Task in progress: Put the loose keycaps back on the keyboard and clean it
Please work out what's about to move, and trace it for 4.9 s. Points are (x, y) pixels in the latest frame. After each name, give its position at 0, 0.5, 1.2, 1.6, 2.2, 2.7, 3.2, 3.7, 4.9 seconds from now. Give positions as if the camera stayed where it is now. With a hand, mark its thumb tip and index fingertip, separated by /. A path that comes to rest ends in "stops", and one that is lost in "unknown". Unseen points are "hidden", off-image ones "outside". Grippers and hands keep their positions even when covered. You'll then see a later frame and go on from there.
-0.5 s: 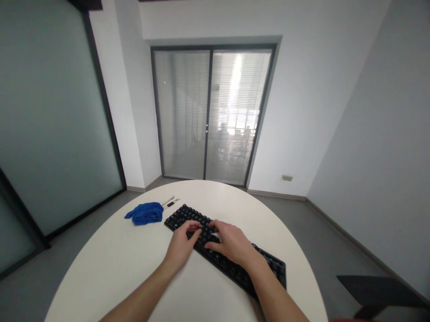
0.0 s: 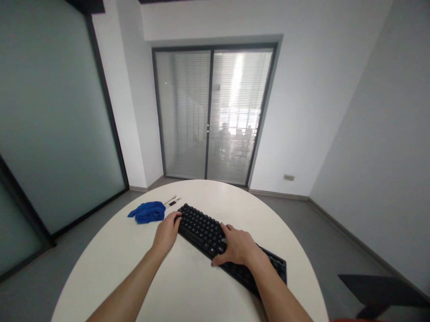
black keyboard: (223, 244) (222, 241) (222, 238) (220, 238) (219, 238) (218, 237) (216, 238) (216, 238) (214, 243)
small white wipe: hidden hidden (226, 229) (224, 230) (225, 231) (249, 223) (252, 230) (256, 227) (255, 226)
left hand: (179, 217)/(182, 215) (174, 223)/(177, 222) (175, 225)/(179, 222) (174, 224)/(176, 225) (174, 226)/(175, 227) (173, 227)/(175, 227) (171, 228)/(174, 227) (171, 227)/(173, 227) (184, 250)/(187, 223)
right hand: (213, 266)/(219, 224) (223, 267)/(215, 221) (215, 228)/(219, 218) (216, 231)/(217, 218) (220, 232)/(218, 221) (244, 220)/(251, 217) (251, 219)/(253, 223) (257, 219)/(260, 228) (257, 218)/(259, 222)

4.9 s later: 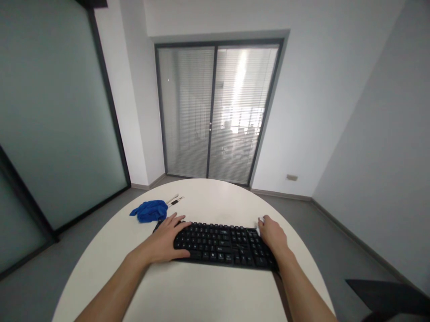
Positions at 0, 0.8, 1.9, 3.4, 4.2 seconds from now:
black keyboard: (216, 245) (213, 241) (213, 237) stops
small white wipe: (258, 228) (249, 223) (255, 218) (248, 221) (249, 221)
left hand: (186, 252)/(189, 223) (199, 260)/(199, 224) (200, 257)/(199, 224) (201, 254)/(198, 221) (200, 253)/(197, 220)
right hand: (261, 220)/(262, 223) (250, 229)/(250, 221) (260, 220)/(256, 218) (255, 223)/(249, 223) (256, 223)/(249, 221)

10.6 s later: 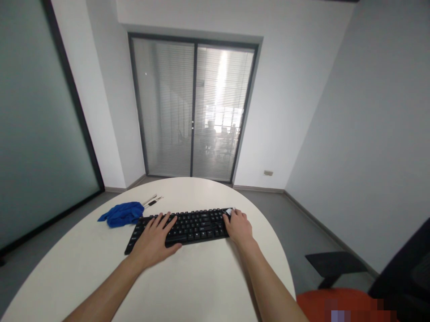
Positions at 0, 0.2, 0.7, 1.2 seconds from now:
right hand: (225, 214)/(230, 213) (227, 214)/(231, 217) (240, 219)/(235, 218) (240, 219)/(236, 215)

